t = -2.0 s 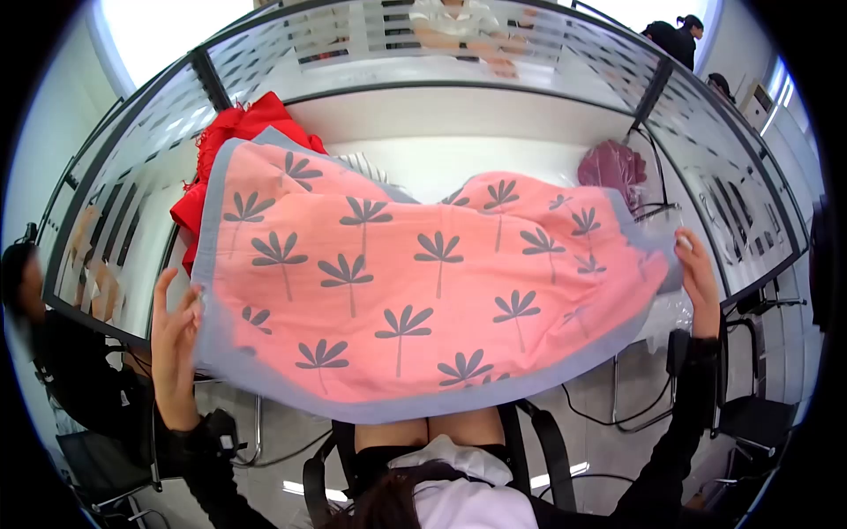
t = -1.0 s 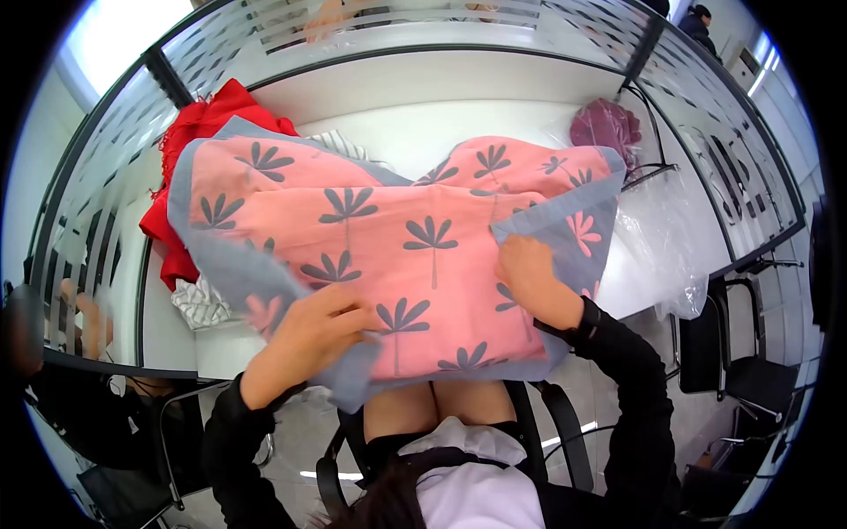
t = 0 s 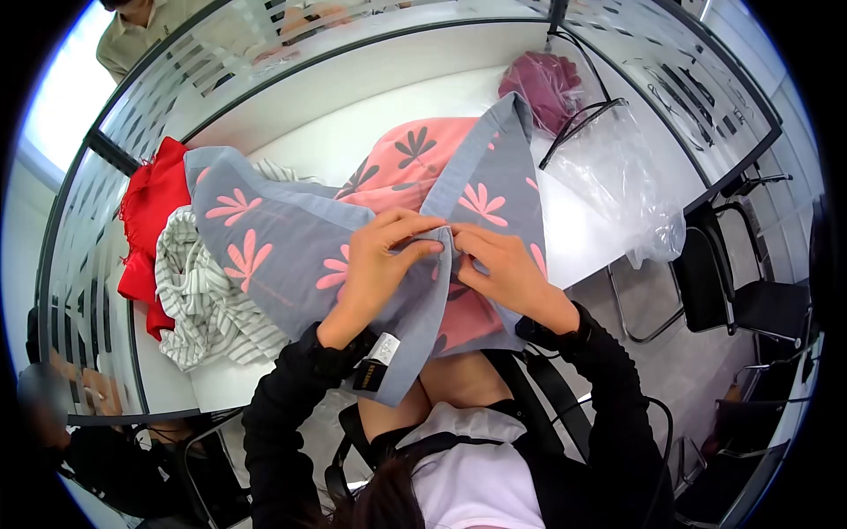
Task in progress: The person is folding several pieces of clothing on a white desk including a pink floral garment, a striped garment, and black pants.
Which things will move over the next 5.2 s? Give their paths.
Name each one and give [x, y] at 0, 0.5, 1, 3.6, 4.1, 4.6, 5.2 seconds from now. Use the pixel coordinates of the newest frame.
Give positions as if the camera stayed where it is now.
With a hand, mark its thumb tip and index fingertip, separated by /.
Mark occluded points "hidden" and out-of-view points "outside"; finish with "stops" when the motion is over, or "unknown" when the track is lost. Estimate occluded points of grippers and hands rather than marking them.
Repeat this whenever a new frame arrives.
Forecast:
pink and gray floral cloth: [384, 238] [383, 243] [355, 139] hidden [364, 259] [420, 271] [447, 221]
left hand: [437, 248]/[438, 222] [426, 233]/[418, 215] outside unknown
right hand: [464, 265]/[464, 252] [463, 277]/[453, 232] [571, 152]/[566, 151] unknown

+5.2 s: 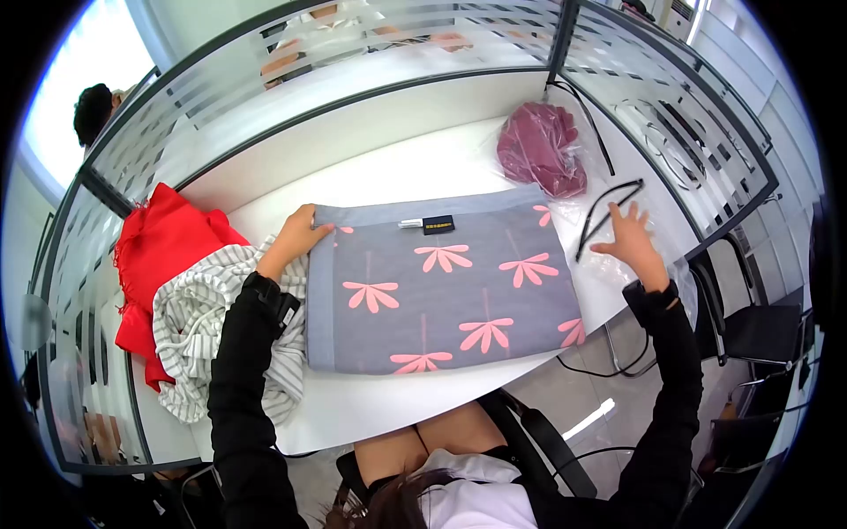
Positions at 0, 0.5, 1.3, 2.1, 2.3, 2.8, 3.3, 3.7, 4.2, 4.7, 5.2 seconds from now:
pink and gray floral cloth: [443, 284] [456, 294] [475, 320] [471, 338] [468, 342] [462, 349] [478, 297] [482, 262] [395, 359] [372, 373] [202, 305]
white striped garment: [212, 324] [212, 324] [212, 324] [212, 324] [212, 324] [212, 324] [228, 324] [174, 261] [178, 286] stops
clear plastic bag with black trim: [635, 245] [638, 270] [492, 133] [473, 150] stops
left hand: [329, 225]/[320, 215] [354, 244]/[345, 235] [353, 282]/[344, 267] [357, 309]/[344, 304] [352, 308]/[339, 306] [350, 320]/[338, 298] [261, 350]/[253, 311] [150, 265]/[141, 237] [405, 310]/[388, 257] [292, 353]/[283, 324] [35, 278]/[36, 262]
right hand: [597, 252]/[611, 205] [615, 260]/[623, 214] [539, 190]/[540, 180] [557, 221]/[560, 213] [556, 228]/[560, 222] [549, 250]/[551, 228] [528, 171]/[526, 155] [531, 163]/[531, 145] [400, 308]/[386, 277] [420, 262]/[390, 203] unknown

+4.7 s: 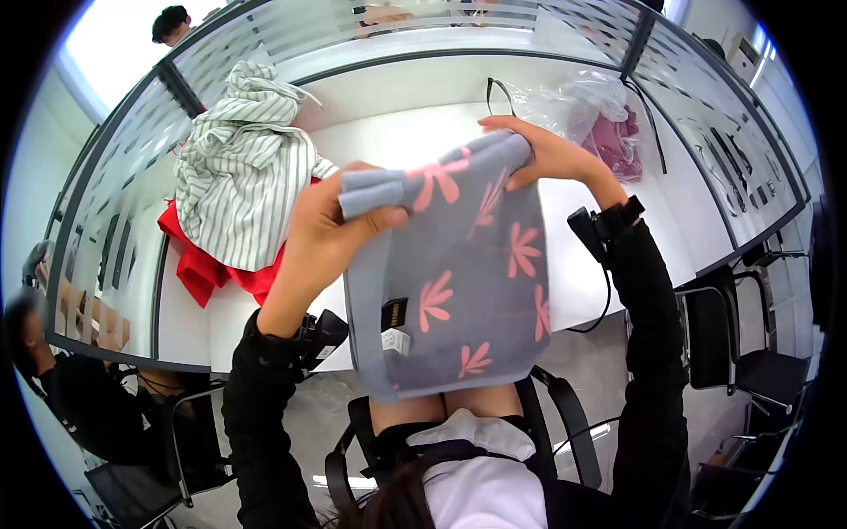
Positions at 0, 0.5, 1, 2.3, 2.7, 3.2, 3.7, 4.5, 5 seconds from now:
pink and gray floral cloth: [450, 271] [434, 50] [452, 295] [443, 240] [442, 244] [452, 239] [462, 269] [97, 490] hidden
left hand: [392, 216]/[390, 186] [146, 52]/[147, 48] [362, 404]/[373, 392] [364, 276]/[350, 236] [367, 294]/[373, 263] [447, 313]/[452, 253] [449, 321]/[476, 296] [157, 515]/[143, 511] [144, 331]/[140, 323]

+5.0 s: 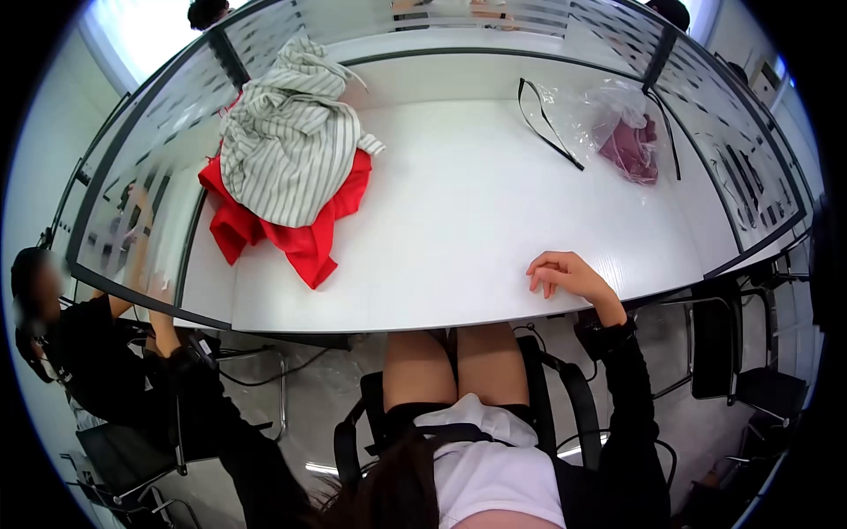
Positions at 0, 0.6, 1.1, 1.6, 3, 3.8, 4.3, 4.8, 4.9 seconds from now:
pink and gray floral cloth: hidden hidden hidden hidden hidden hidden [369, 173] [369, 173] [485, 194]
white striped garment: [291, 136] [291, 136] [303, 127] [468, 182] [523, 190] [527, 214] [542, 218] [579, 228] [576, 226]
left hand: [163, 287]/[160, 279] [260, 222]/[233, 202] [300, 150]/[302, 148] [494, 321]/[524, 320] [453, 276]/[441, 265] [530, 349]/[559, 326] [491, 314]/[498, 282] [485, 304]/[458, 253] [472, 282]/[440, 241]
right hand: [538, 275]/[532, 278] [525, 271]/[517, 273] [520, 269]/[510, 270] [497, 203]/[494, 183] [624, 175]/[635, 161] [555, 317]/[544, 311] [559, 316]/[554, 306] [557, 302]/[552, 294] [559, 302]/[551, 292]

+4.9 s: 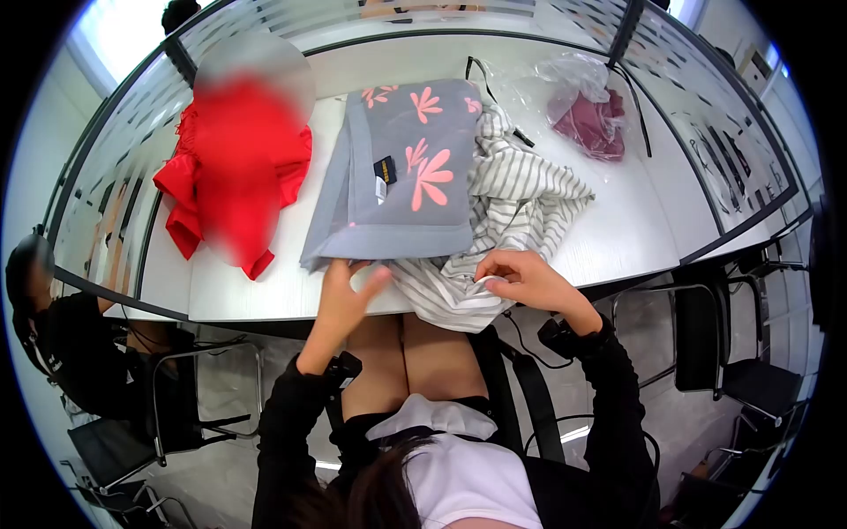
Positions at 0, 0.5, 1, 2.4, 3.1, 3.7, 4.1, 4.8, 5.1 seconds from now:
pink and gray floral cloth: [400, 175] [397, 174] [381, 183] [392, 142] [354, 230] [373, 224] [386, 227] [388, 212] [377, 213]
white striped garment: [513, 205] [513, 203] [541, 162] [506, 136] stops
left hand: [384, 267]/[357, 227] [320, 220]/[335, 218] [252, 247]/[234, 216] [305, 63]/[320, 51] [236, 334]/[250, 317] [270, 192]/[264, 179] [324, 249]/[315, 213] [298, 186]/[289, 171] [424, 280]/[412, 223]
right hand: [490, 288]/[482, 278] [475, 294]/[466, 266] [587, 143]/[581, 129] [490, 24]/[503, 21] [505, 291]/[509, 281] [461, 148]/[462, 131] [468, 197]/[474, 178] [432, 157]/[449, 146] [434, 163]/[420, 127]

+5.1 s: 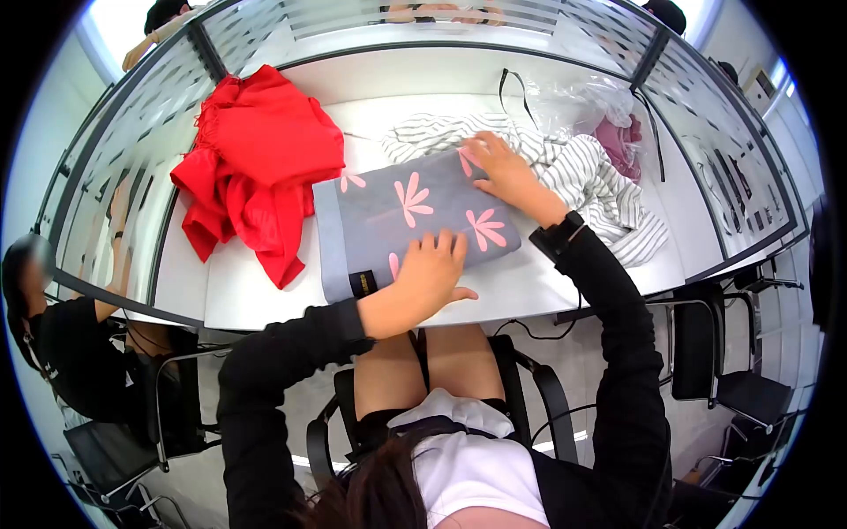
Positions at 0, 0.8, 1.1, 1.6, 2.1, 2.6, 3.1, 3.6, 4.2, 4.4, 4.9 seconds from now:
pink and gray floral cloth: [414, 225] [393, 318] [369, 279] [402, 272] [87, 416] hidden hidden hidden hidden hidden hidden
white striped garment: [562, 175] [562, 175] [562, 175] [562, 175] [562, 175] [562, 175] [562, 175] [533, 175] [451, 177] [449, 192] [481, 189]
left hand: [465, 295]/[457, 239] [358, 380]/[353, 372] [318, 308]/[301, 300] [364, 291]/[368, 256] [147, 436]/[129, 449] [134, 318]/[126, 306] [218, 297]/[213, 286] [454, 222]/[465, 204] [175, 129]/[180, 122] [219, 130]/[217, 124] [399, 208]/[392, 169]
right hand: [477, 180]/[468, 144] [455, 314]/[435, 304] [426, 266]/[433, 259] [460, 246]/[467, 217] [480, 253]/[477, 240] [457, 259]/[455, 254] [494, 236]/[491, 222] [555, 235]/[557, 198] [597, 170]/[590, 166] [590, 144]/[579, 144] [559, 222]/[562, 187]

